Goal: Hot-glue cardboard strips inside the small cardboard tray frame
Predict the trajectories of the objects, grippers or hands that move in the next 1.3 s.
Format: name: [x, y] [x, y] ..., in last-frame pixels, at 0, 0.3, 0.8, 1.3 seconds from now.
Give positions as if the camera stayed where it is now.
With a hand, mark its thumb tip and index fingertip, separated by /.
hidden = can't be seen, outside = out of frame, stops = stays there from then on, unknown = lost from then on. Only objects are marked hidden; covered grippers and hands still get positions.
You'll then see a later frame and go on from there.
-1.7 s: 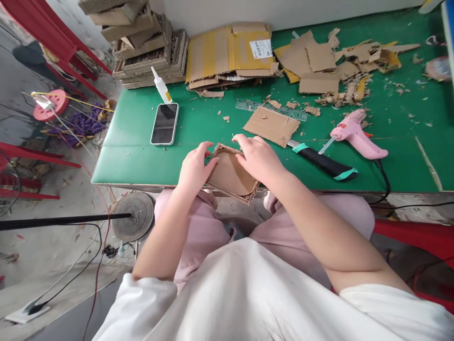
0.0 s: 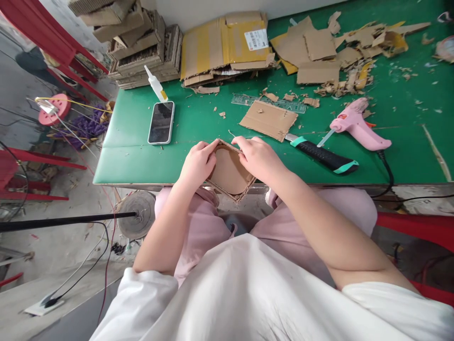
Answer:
left hand: [212, 154]/[218, 141] [211, 152]/[218, 141] [229, 149]/[231, 149] [231, 150]/[230, 151]
right hand: [245, 153]/[233, 145] [243, 152]/[233, 146] [251, 145]/[246, 138] [246, 152]/[237, 144]

